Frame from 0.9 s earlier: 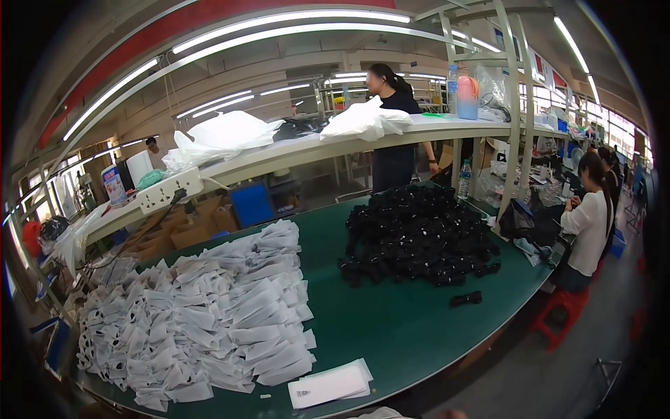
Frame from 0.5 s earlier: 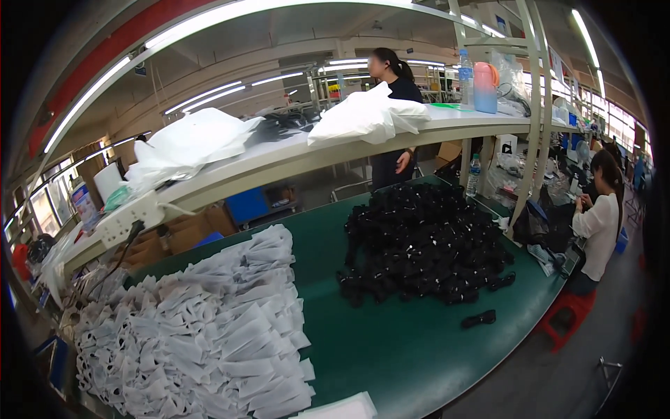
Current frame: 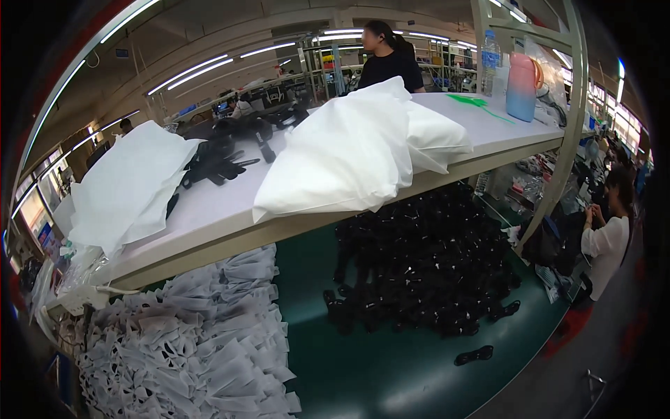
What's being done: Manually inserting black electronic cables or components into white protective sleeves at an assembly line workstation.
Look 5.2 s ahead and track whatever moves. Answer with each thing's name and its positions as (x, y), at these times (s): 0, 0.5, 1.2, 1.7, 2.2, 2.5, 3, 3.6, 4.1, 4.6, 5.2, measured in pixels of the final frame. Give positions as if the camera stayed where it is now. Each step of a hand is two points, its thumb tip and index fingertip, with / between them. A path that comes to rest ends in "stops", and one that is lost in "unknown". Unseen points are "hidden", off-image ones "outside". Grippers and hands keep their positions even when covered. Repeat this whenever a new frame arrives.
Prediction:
pile of black coiled cables: (421, 262) (421, 262) (421, 262) (421, 262) (426, 264) (426, 277) (413, 275) (417, 272) (423, 309) (429, 310) (429, 310)
black coiled cable: (474, 355) (474, 355) (474, 355) (474, 355) (474, 355) (474, 355) (474, 355) (474, 355) hidden hidden (437, 373)
left hand: outside outside outside outside outside/(320, 416) outside (307, 414)/(307, 409) outside outside outside outside/(378, 417)
right hand: (457, 380)/(451, 385) (459, 378)/(455, 384) (531, 360)/(531, 354) (506, 259)/(508, 250) (473, 278)/(473, 271) (465, 288)/(463, 285) (485, 247)/(487, 238) (477, 268)/(481, 256) (414, 359)/(409, 340) (425, 358)/(423, 343) (428, 359)/(435, 350)

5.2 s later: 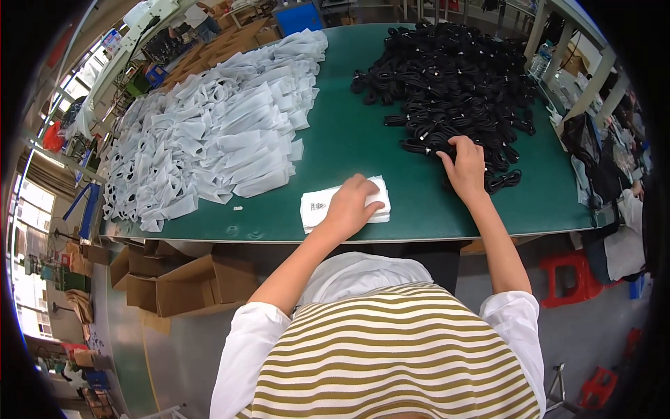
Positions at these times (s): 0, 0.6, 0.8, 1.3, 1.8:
black coiled cable: (448, 174) (402, 187) (392, 197) (402, 207) (406, 201)
single white sleeve: hidden (344, 200) (344, 199) (350, 192) (367, 198)
right hand: (442, 154)/(451, 140) (409, 198)/(405, 174) (405, 205)/(394, 186) (401, 215)/(397, 197) (397, 206)/(398, 187)

